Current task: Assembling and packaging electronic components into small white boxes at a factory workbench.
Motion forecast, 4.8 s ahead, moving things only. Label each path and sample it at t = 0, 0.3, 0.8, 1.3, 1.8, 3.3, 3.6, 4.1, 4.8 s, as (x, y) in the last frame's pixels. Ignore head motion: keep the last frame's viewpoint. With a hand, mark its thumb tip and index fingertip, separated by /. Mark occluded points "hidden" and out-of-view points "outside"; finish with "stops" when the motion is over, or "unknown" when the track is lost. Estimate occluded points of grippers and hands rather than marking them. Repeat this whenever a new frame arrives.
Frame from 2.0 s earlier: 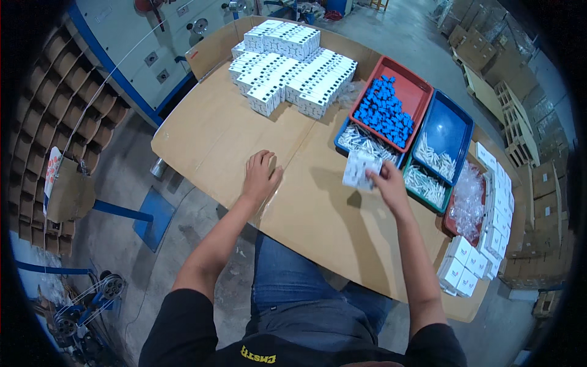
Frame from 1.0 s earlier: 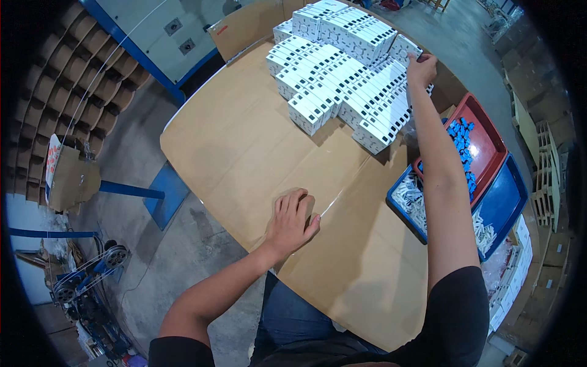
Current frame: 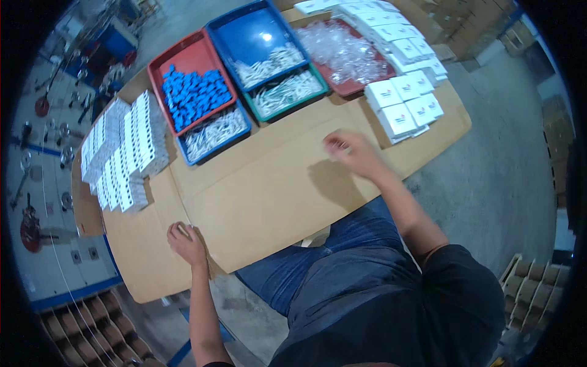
white square electronic module: (397, 120) (397, 120) (407, 122) (308, 193) (298, 217) (272, 206) (268, 202) stops
white square cover plate: hidden hidden hidden (313, 198) (302, 218) (314, 180) (324, 171) stops
left hand: (188, 226)/(179, 224) (185, 225)/(177, 220) (226, 215)/(218, 207) (285, 181)/(308, 166) (281, 202)/(302, 188) (283, 218)/(249, 200) (281, 217)/(247, 198) (278, 217)/(246, 202) (278, 219)/(249, 204)
right hand: (330, 147)/(329, 141) (395, 121)/(403, 109) (406, 136)/(411, 124) (329, 209)/(328, 191) (300, 232)/(287, 196) (322, 184)/(311, 167) (332, 173)/(324, 159) (342, 29)/(343, 29) (336, 11)/(345, 22)

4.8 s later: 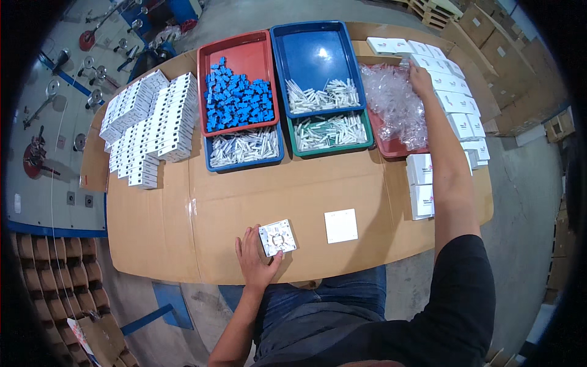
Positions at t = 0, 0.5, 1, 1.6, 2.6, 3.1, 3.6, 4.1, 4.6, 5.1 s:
small clear plastic bag: (406, 61) (362, 165) (321, 241) (299, 247) (310, 254) (308, 254) (302, 250) (305, 256) (306, 251) (302, 252)
left hand: (280, 252)/(258, 229) (294, 223)/(289, 211) (312, 233)/(317, 230) (289, 236)/(295, 232) (304, 257)/(306, 254) (303, 254)/(306, 250) (296, 251)/(298, 249) (299, 253)/(299, 253) (304, 257)/(296, 251) (303, 259)/(299, 248)
right hand: (408, 60)/(412, 72) (377, 155)/(372, 155) (328, 235)/(328, 232) (306, 253)/(306, 252) (310, 253)/(311, 254) (308, 250)/(307, 245) (304, 253)/(305, 242) (308, 252)/(304, 245) stops

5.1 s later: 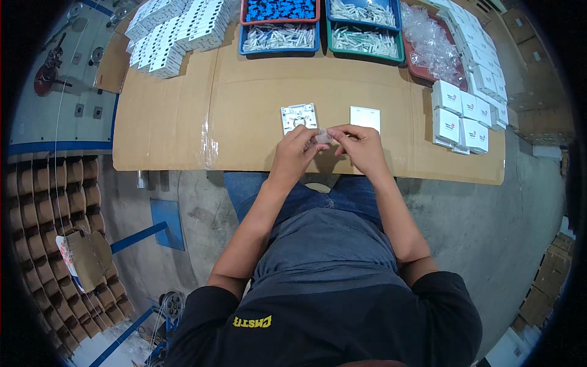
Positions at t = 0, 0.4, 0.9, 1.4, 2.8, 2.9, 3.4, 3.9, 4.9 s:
small clear plastic bag: (322, 138) (324, 143) (325, 146) (318, 141) (270, 109) (269, 109) (271, 108) (272, 109) (263, 109)
small white plastic wall plug: hidden hidden hidden hidden (310, 35) (307, 40) (275, 103) (271, 105) hidden
left hand: (321, 148)/(319, 134) (323, 149)/(322, 134) (324, 152)/(326, 136) (322, 147)/(320, 133) (280, 110)/(265, 100) (280, 109)/(265, 99) (280, 112)/(268, 97) (279, 110)/(269, 102) (275, 107)/(261, 101)
right hand: (332, 134)/(329, 134) (335, 142)/(330, 139) (334, 142)/(332, 142) (331, 135)/(330, 135) (303, 38)/(305, 34) (297, 47)/(301, 44) (282, 100)/(284, 96) (275, 99)/(273, 95) (343, 38)/(345, 37)

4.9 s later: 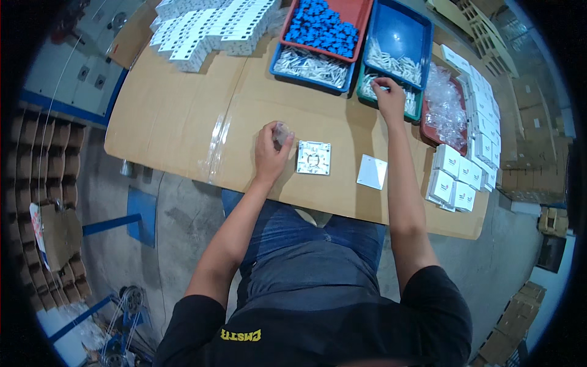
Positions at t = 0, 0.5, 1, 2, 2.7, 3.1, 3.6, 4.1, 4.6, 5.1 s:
small white screw: (379, 87) (293, 128) hidden hidden hidden hidden hidden hidden hidden hidden
small white plastic wall plug: hidden hidden hidden (415, 64) (295, 125) hidden hidden hidden hidden hidden
small white plastic wall plug: hidden hidden hidden hidden hidden (339, 73) (317, 92) (291, 133) hidden hidden
right hand: (372, 85)/(374, 84) (299, 128)/(300, 123) (392, 69)/(392, 67) (411, 63)/(413, 60) (298, 122)/(299, 116) (335, 73)/(334, 70) (324, 95)/(323, 89) (295, 131)/(297, 127) (397, 89)/(396, 86) (399, 91)/(396, 87)

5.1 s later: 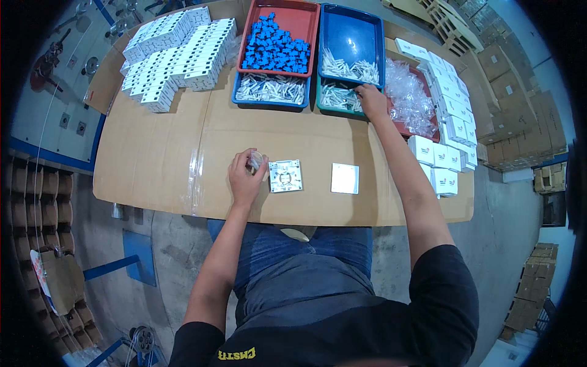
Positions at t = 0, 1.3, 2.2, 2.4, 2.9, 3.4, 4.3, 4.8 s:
small clear plastic bag: (255, 161) (259, 161) (278, 179) (285, 183) (286, 191) (288, 205) (279, 179) (274, 179)
small white screw: (357, 93) (266, 153) hidden hidden hidden hidden hidden hidden
left hand: (267, 160)/(255, 152) (269, 162)/(257, 151) (272, 173)/(273, 169) (277, 174)/(278, 170) (281, 178)/(282, 177) (288, 196)/(287, 194) (274, 175)/(274, 169) (269, 180)/(269, 172)
right hand: (359, 94)/(356, 91) (275, 152)/(272, 147) (282, 176)/(282, 173) (289, 176)/(287, 172) (294, 185)/(293, 183) (293, 199)/(293, 199) (289, 181)/(287, 177) (281, 185)/(281, 181)

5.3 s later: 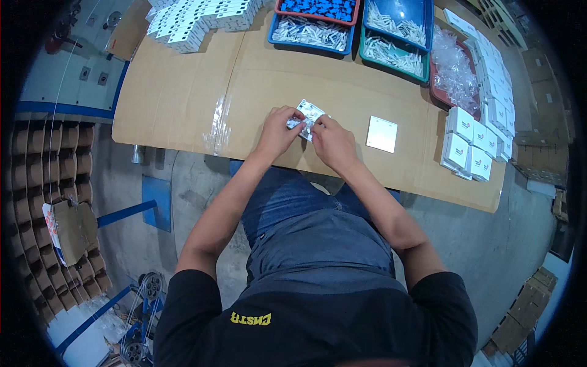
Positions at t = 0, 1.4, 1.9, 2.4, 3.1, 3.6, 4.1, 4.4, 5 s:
small clear plastic bag: (304, 124) (314, 125) (317, 126) (312, 124) (309, 126) (309, 125) (309, 123) (310, 123) (306, 114)
small blue connector: hidden outside outside (321, 22) (308, 109) (308, 104) (309, 105) (302, 108) (297, 101)
left hand: (301, 125)/(300, 117) (316, 145)/(303, 103) (319, 145)/(307, 103) (316, 144)/(303, 102) (317, 142)/(303, 100) unknown
right hand: (314, 136)/(315, 134) outside outside (330, 23)/(320, 16) (311, 115)/(309, 104) (311, 116)/(308, 104) (312, 120)/(310, 108) (350, 118)/(355, 107) (382, 135)/(392, 125)

